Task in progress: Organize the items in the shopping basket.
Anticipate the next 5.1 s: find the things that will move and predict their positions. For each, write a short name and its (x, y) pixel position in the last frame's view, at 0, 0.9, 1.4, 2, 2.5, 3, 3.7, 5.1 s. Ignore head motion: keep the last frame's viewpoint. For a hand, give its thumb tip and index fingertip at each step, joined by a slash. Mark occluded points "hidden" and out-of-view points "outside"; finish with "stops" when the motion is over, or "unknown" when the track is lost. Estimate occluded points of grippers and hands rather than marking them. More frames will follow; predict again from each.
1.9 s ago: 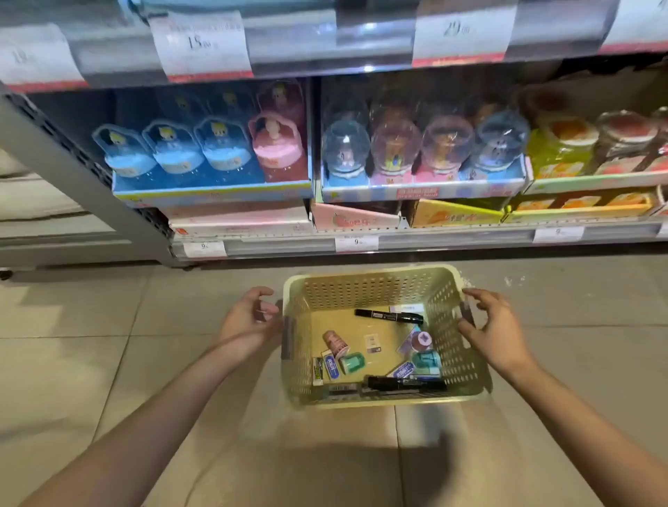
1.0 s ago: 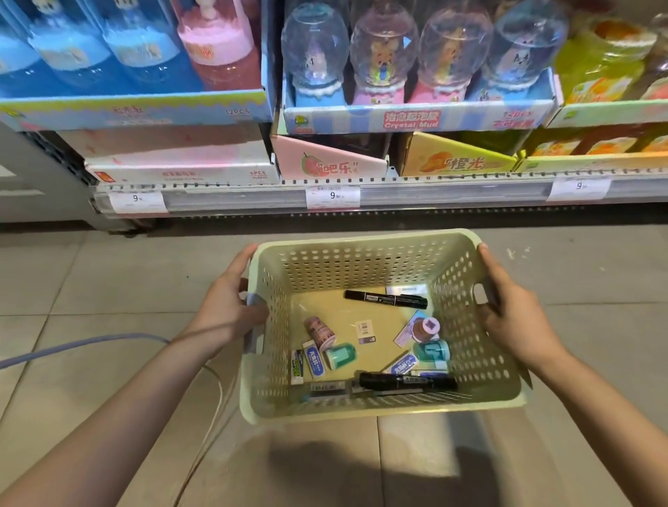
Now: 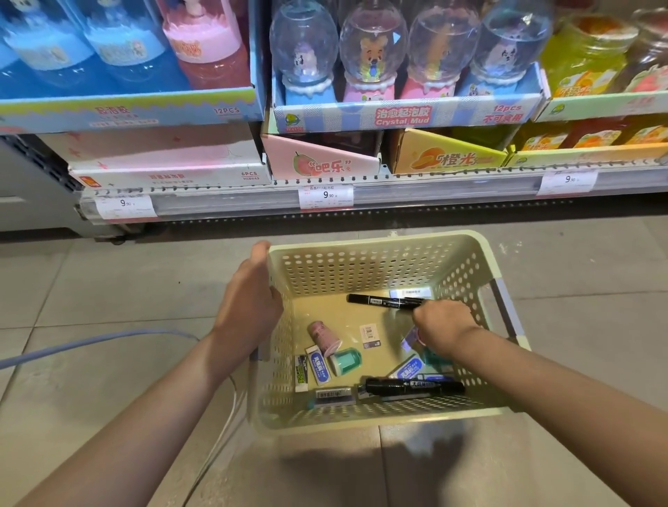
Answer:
small pink bottle: (399, 307) (360, 295) (331, 286) (310, 263) (302, 259) (299, 252) (301, 250) (333, 292)
small pink bottle: (324, 337) (324, 337) (324, 337) (318, 331) hidden hidden hidden (297, 298)
left hand: (272, 280)/(278, 250) (368, 306)/(354, 270) (349, 299)/(342, 272) (339, 277)/(321, 253) (330, 267)/(314, 246) (321, 264)/(301, 242) (321, 266)/(302, 241) (279, 262)/(272, 240)
right hand: (423, 323)/(422, 320) (365, 308)/(351, 286) (349, 313)/(346, 285) (312, 351)/(330, 325) (315, 316)/(325, 314) (301, 316)/(300, 290) (322, 336)/(310, 321) (333, 306)/(332, 277)

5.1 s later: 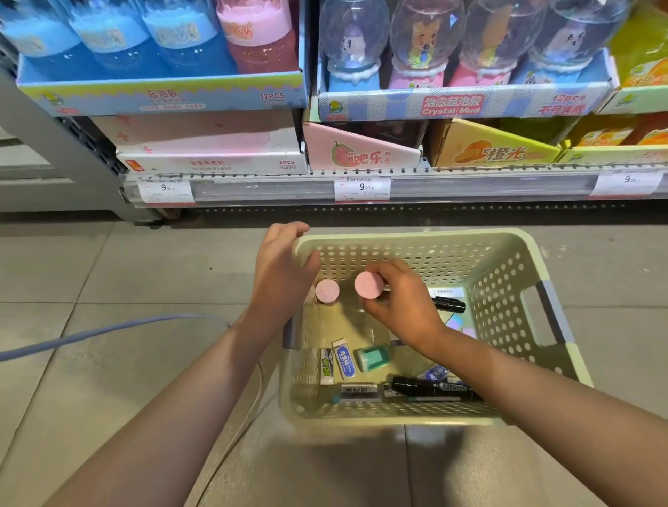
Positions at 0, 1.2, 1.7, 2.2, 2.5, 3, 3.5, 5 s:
small pink bottle: (369, 284) (349, 289) stops
black marker: (445, 304) (445, 304) (445, 304) (414, 294) (410, 295) (398, 297) stops
left hand: (313, 252)/(307, 229) (320, 239)/(315, 230) (320, 239)/(316, 232) (321, 240)/(320, 235) stops
right hand: (364, 300)/(364, 270) (346, 297)/(354, 281) (363, 312)/(350, 277) (437, 295)/(437, 303) (431, 298)/(425, 303) (425, 301)/(407, 289) (449, 318)/(441, 280) (426, 314)/(428, 317)

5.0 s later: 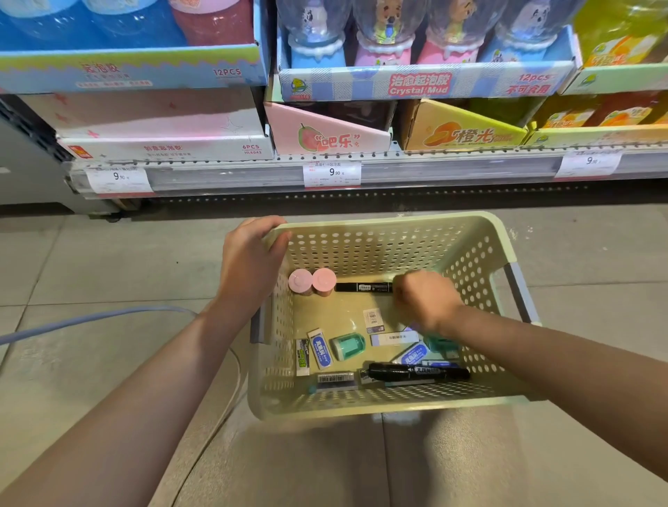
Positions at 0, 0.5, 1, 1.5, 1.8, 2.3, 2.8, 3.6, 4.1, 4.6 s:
black marker: (374, 287) (380, 282) stops
black marker: (419, 373) (419, 373) (419, 373) (419, 373) (408, 373) (405, 359) (374, 310) (377, 270) (384, 283) (382, 283)
left hand: (287, 229)/(289, 225) (286, 229)/(288, 221) (287, 229)/(291, 225) (287, 230)/(283, 215) (295, 228)/(297, 205) (360, 285)/(367, 266) (372, 319)/(375, 298) (367, 275)/(373, 252) (291, 238)/(295, 206) (288, 228)/(299, 222)
right hand: (400, 301)/(402, 303) (406, 277)/(415, 292) (423, 277)/(417, 281) (382, 357)/(383, 349) (384, 374)/(374, 358) (381, 353)/(369, 343) (390, 285)/(376, 272) (396, 272)/(382, 255) (413, 280)/(405, 274) (420, 283)/(408, 277)

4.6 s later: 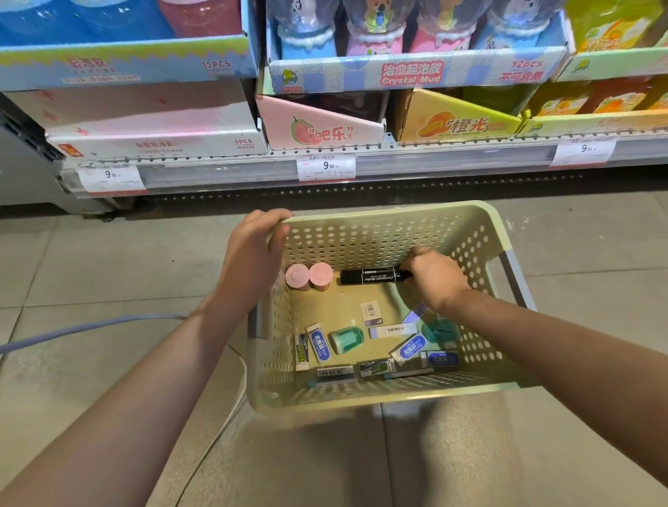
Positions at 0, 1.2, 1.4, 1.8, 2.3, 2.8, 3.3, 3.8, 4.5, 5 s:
black marker: (379, 276) (378, 280) (379, 281) (379, 283) (366, 291) stops
green pencil sharpener: (345, 339) (345, 339) (345, 339) (345, 339) (343, 340) (329, 323) (301, 305) stops
right hand: (417, 275)/(405, 269) (413, 277)/(410, 276) (408, 283)/(409, 274) (406, 284)/(408, 272) (346, 351)/(340, 326) (328, 338)/(321, 311) (307, 315)/(301, 289) (309, 314)/(298, 291) (332, 305)/(327, 300) (434, 340)/(418, 304)

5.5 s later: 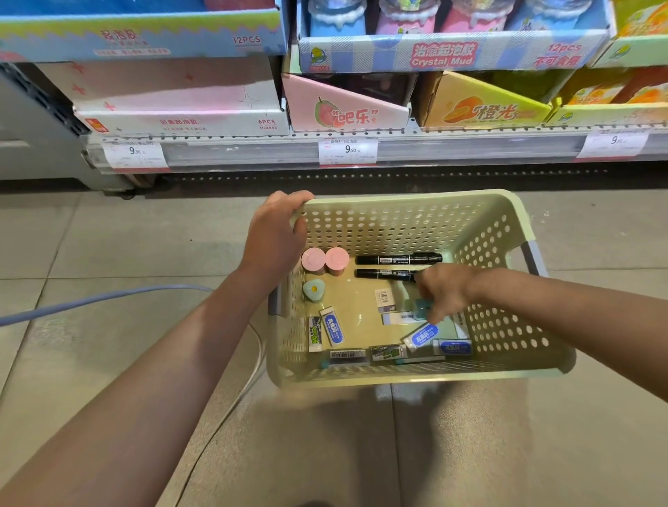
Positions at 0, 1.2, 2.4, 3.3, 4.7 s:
green pencil sharpener: (424, 309) (338, 289) stops
right hand: (428, 322)/(423, 301) (334, 299)/(334, 282) (330, 306)/(338, 282) (385, 347)/(382, 338) (350, 340)/(352, 336)

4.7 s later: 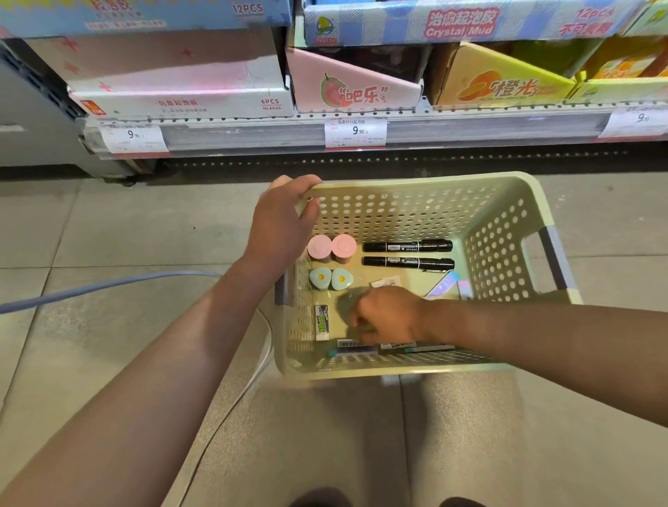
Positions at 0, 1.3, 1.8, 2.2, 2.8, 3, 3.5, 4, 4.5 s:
black and green sleeved eraser: (355, 344) (343, 322) (335, 324) stops
black and green sleeved eraser: (396, 341) (396, 341) (396, 341) (396, 341) (387, 341) (387, 340) (368, 324) (347, 320) (345, 318)
right hand: (357, 329)/(360, 325) (348, 320)/(351, 320) (337, 321)/(345, 317) (340, 318)/(347, 326) (396, 322)/(388, 319) (395, 327)/(382, 322) (364, 319)/(369, 319) (343, 314)/(353, 315) (341, 338)/(355, 294)

